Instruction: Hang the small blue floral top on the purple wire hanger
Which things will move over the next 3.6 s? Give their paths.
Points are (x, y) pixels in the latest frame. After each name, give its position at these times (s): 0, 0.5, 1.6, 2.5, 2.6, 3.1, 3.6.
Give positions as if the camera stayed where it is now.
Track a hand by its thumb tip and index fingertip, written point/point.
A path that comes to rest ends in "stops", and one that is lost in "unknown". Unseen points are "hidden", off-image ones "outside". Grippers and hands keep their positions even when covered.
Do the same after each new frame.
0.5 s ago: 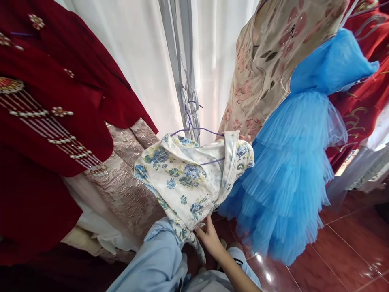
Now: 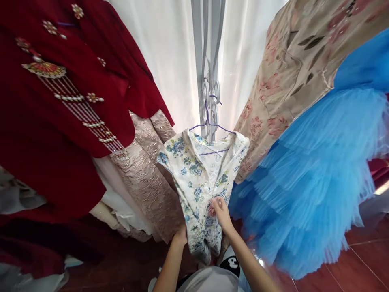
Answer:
small blue floral top: (202, 185) (204, 177) (209, 179) (209, 173) (209, 171) (203, 169) (212, 194)
right hand: (212, 199)/(213, 201) (208, 197)/(212, 204) (214, 131)/(212, 136) (210, 142)/(212, 153) (209, 151)/(211, 159) (209, 197)/(209, 199) (195, 210)/(196, 203)

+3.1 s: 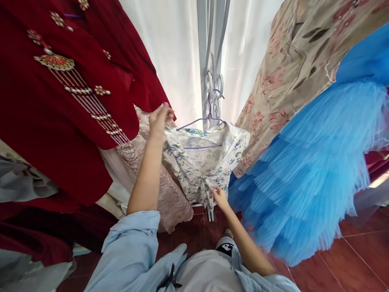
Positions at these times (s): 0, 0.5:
small blue floral top: (205, 162) (214, 186)
left hand: (165, 104)/(172, 116) (199, 167)/(203, 174)
right hand: (211, 189)/(210, 192) (198, 200)/(198, 194)

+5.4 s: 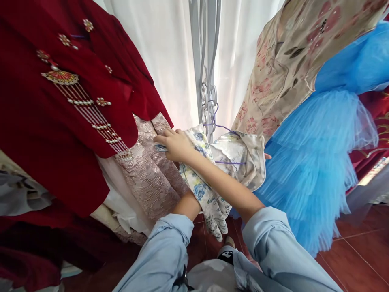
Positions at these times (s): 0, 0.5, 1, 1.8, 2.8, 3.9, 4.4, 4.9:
small blue floral top: (214, 170) (208, 176) (204, 174) (211, 167) (210, 169) (209, 167) (206, 168) (206, 190)
right hand: (168, 150)/(156, 140) (204, 195)/(200, 197) (210, 202)/(215, 208) (210, 136)/(212, 145) (216, 140)/(219, 149) (213, 159)/(215, 164) (215, 185)/(215, 186) (195, 194)/(199, 180)

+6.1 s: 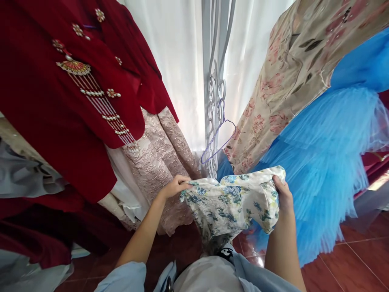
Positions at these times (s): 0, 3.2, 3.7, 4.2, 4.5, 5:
small blue floral top: (231, 204) (217, 163) (231, 153) (221, 166) (218, 169) (212, 166)
purple wire hanger: (219, 136) (209, 131) (226, 126) (217, 128) stops
right hand: (271, 176)/(265, 173) (162, 161)/(154, 163) (179, 155)/(173, 154) (219, 193)/(216, 189) (225, 196)/(227, 195) (211, 199)/(212, 202)

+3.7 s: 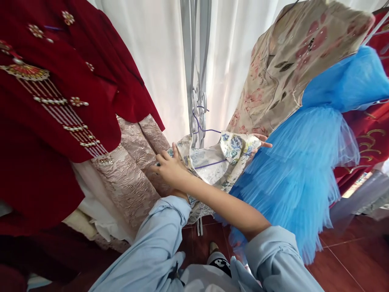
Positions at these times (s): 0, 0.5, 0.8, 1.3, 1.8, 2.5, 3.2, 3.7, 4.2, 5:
small blue floral top: (213, 166) (205, 178) (203, 180) (197, 177) (191, 175) (193, 178) (192, 181) (196, 175) (185, 180) (218, 247)
purple wire hanger: (204, 142) (193, 144) stops
right hand: (156, 169)/(151, 168) (201, 208)/(199, 204) (209, 210)/(211, 208) (193, 215)/(195, 217) (186, 224)/(191, 231) (192, 145)/(194, 151) (196, 150)/(198, 156) (197, 199)/(200, 204) (193, 199)/(195, 194) (262, 210)/(245, 200)

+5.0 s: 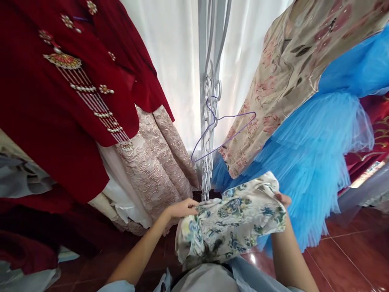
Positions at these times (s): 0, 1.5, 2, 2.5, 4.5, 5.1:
small blue floral top: (231, 223) (215, 158) (212, 163) (209, 167) (205, 171) (203, 169)
left hand: (199, 216)/(200, 216) (177, 133)/(179, 135) unknown

